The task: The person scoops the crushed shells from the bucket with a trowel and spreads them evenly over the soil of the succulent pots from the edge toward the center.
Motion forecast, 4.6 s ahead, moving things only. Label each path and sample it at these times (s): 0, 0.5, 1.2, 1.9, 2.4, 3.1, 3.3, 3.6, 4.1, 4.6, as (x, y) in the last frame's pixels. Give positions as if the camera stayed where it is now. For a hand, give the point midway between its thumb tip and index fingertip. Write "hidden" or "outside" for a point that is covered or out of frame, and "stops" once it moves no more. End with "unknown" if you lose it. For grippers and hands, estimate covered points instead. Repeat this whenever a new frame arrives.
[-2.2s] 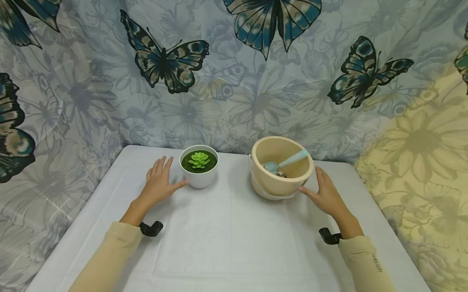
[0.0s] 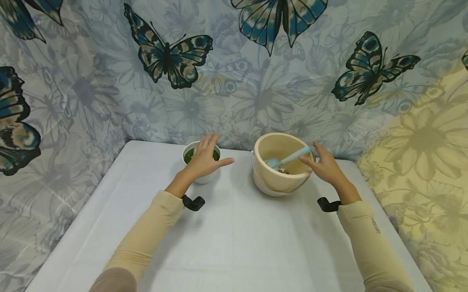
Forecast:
light blue trowel: (288, 158) (288, 158) (288, 158) (288, 159) (286, 155) (284, 151) (289, 153) (292, 156) (285, 153) (279, 151)
left hand: (233, 144) (246, 145) (263, 148) (269, 152) (269, 152) unknown

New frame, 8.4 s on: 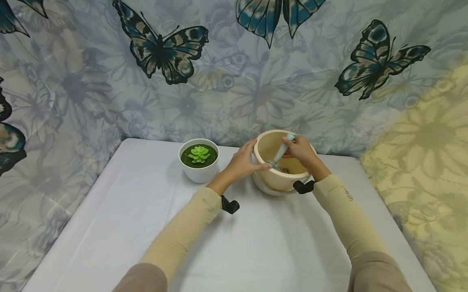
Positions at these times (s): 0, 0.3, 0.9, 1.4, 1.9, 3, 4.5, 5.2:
light blue trowel: (281, 152) (284, 151) (286, 152) (287, 150) (286, 149) (297, 147) (300, 145) (301, 143)
right hand: (289, 140) (293, 139) (301, 137) (305, 134) (308, 134) (327, 131) (331, 132) (333, 129)

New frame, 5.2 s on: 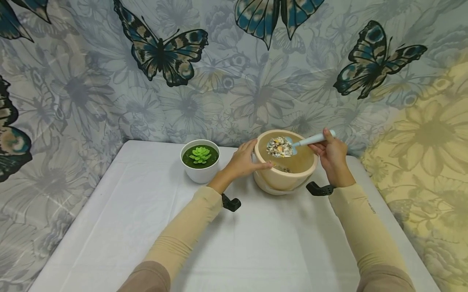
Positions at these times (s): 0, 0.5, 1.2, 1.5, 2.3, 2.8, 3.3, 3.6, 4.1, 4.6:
light blue trowel: (301, 143) (301, 141) (295, 136) (290, 133) (265, 133) (254, 134) (244, 135) (238, 136) (230, 135) (223, 139)
left hand: (271, 151) (268, 152) (255, 147) (249, 146) (228, 145) (216, 144) (208, 146) (204, 147) (199, 150) (196, 153)
right hand: (332, 129) (333, 127) (326, 122) (321, 119) (294, 118) (284, 119) (272, 119) (265, 119) (256, 119) (249, 121)

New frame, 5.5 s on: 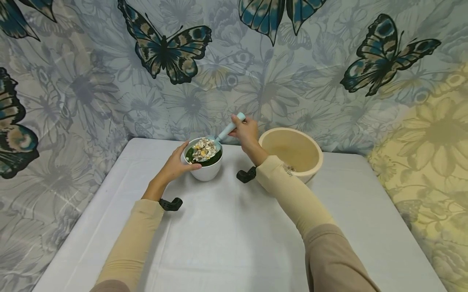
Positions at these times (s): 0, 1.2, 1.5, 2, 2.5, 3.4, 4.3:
right hand: (239, 116) (239, 118) (237, 118) (231, 119) stops

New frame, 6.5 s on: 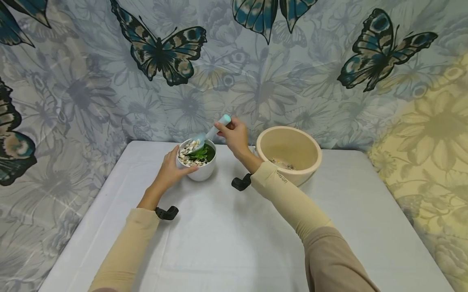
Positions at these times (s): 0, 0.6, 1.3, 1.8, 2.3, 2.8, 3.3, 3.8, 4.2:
light blue trowel: (208, 135) (206, 136) (207, 136) (207, 136) (205, 134) (202, 133) (207, 131) (218, 132) (226, 131)
right hand: (223, 122) (219, 123) (221, 123) (221, 124) (219, 121) (216, 122) (222, 118) (237, 118) (247, 116)

